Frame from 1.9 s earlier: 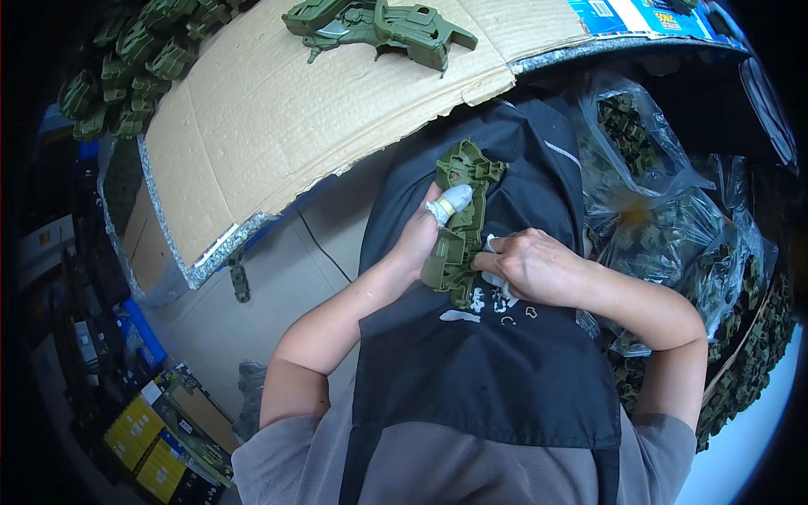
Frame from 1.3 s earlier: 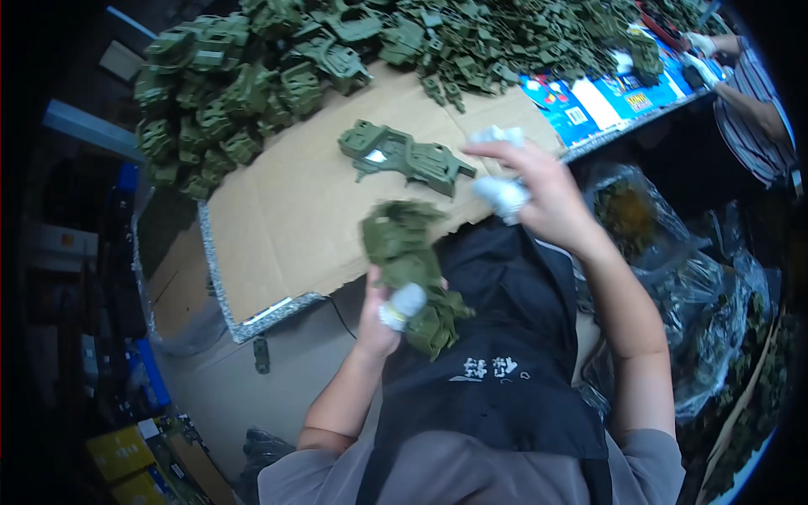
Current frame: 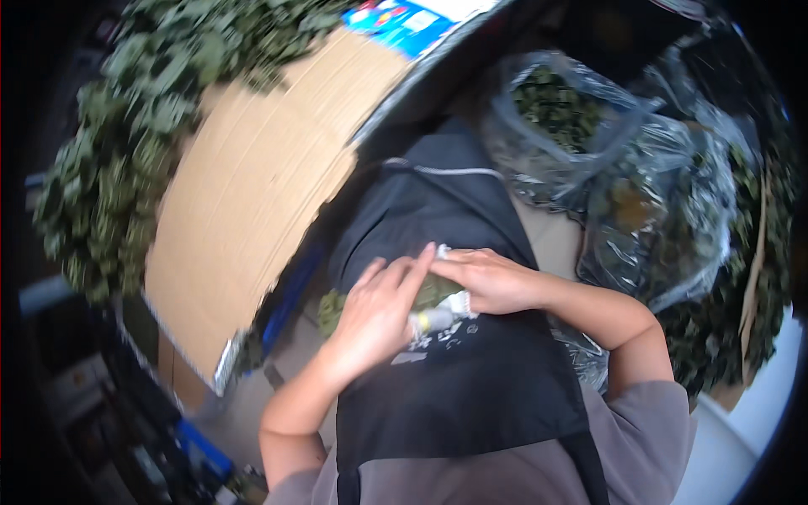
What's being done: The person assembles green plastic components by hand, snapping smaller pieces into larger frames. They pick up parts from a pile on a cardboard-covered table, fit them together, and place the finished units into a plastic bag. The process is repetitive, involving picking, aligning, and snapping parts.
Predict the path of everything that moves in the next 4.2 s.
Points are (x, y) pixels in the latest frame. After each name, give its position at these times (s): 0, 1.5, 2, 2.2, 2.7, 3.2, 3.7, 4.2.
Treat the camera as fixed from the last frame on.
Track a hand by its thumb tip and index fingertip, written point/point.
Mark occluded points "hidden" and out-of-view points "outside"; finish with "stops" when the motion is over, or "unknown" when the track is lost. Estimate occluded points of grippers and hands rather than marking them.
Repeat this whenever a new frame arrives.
green plastic toy vehicle shell half: (423, 298) (379, 306) (365, 306) (394, 305) (361, 246) outside hidden hidden
green plastic toy vehicle shell half with white patch: (423, 288) (363, 301) (354, 294) (385, 295) (360, 219) outside hidden hidden
left hand: (427, 312)/(432, 246) (364, 321)/(347, 278) (357, 316)/(334, 263) (380, 336)/(342, 268) (351, 291)/(244, 222) (133, 222)/(89, 203) unknown
right hand: (460, 297)/(420, 263) (386, 297)/(340, 278) (413, 308)/(336, 271) (431, 303)/(381, 266) (437, 230)/(397, 170) outside (355, 25)/(322, 4) (286, 221)/(263, 132)

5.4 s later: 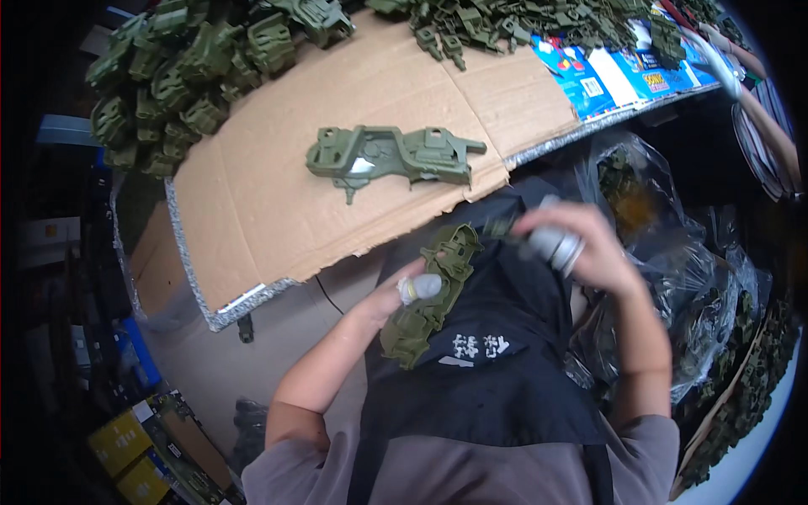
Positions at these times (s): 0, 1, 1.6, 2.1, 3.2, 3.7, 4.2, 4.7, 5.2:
green plastic toy vehicle shell half: (429, 297) (441, 288) (452, 300) (456, 303) (341, 248) (393, 270) (449, 320) (445, 317) (443, 315)
green plastic toy vehicle shell half with white patch: (391, 155) (391, 155) (391, 155) (391, 155) (353, 224) (399, 248) (454, 307) stops
small green plastic insert: hidden hidden (513, 187) (469, 334) hidden hidden hidden hidden hidden
left hand: (433, 284)/(450, 255) (460, 283)/(460, 241) (441, 278)/(456, 269) (452, 275)/(455, 260) (370, 252)/(325, 220) (297, 299)/(277, 230) (430, 329)/(462, 279) (428, 323)/(455, 276) (431, 322)/(460, 285)
right hand: (534, 245)/(521, 227) (519, 239)/(498, 227) (537, 225)/(529, 198) (499, 345)/(493, 338) (420, 301)/(416, 236) (464, 305)/(458, 231) (490, 321)/(464, 281) (487, 326)/(466, 282) (487, 324)/(470, 278)

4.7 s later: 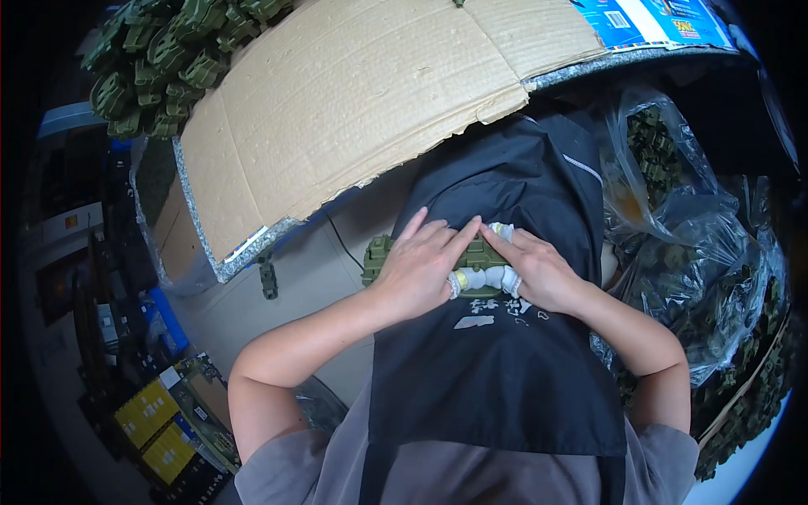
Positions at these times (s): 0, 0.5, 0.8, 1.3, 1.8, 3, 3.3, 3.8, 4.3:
green plastic toy vehicle shell half: (465, 263) (463, 260) (465, 259) (465, 254) (430, 260) (565, 190) (551, 155) hidden hidden
green plastic toy vehicle shell half with white patch: (471, 250) (472, 250) (473, 247) (470, 241) (428, 244) (550, 153) (538, 124) hidden hidden
left hand: (447, 268)/(477, 215) (450, 267)/(482, 227) (448, 266)/(479, 230) (447, 263)/(479, 215) (418, 285)/(397, 216) (445, 282)/(376, 90) (476, 210)/(411, 40) (223, 47)/(172, 13) unknown
right hand: (511, 275)/(490, 224) (512, 273)/(494, 219) (509, 268)/(493, 217) (504, 254)/(480, 225) (447, 271)/(428, 199) (627, 213)/(648, 128) (615, 187)/(625, 104) unknown

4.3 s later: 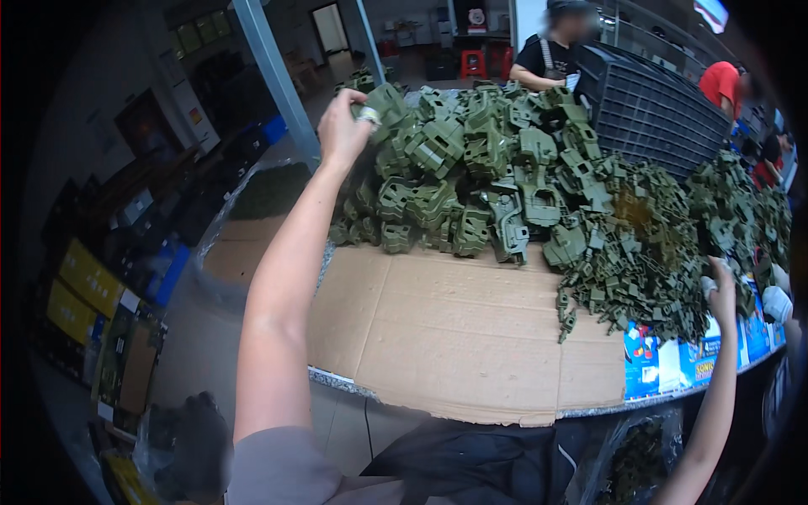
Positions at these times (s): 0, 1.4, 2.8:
green plastic toy vehicle shell half: (383, 110) (406, 399) (437, 479)
green plastic toy vehicle shell half with white patch: (385, 100) (482, 338) (491, 345)
left hand: (367, 117)/(359, 96) (386, 398)/(418, 371) (461, 480)/(477, 467)
right hand: (709, 282)/(711, 257) (493, 376)/(509, 328) (492, 496)/(484, 478)

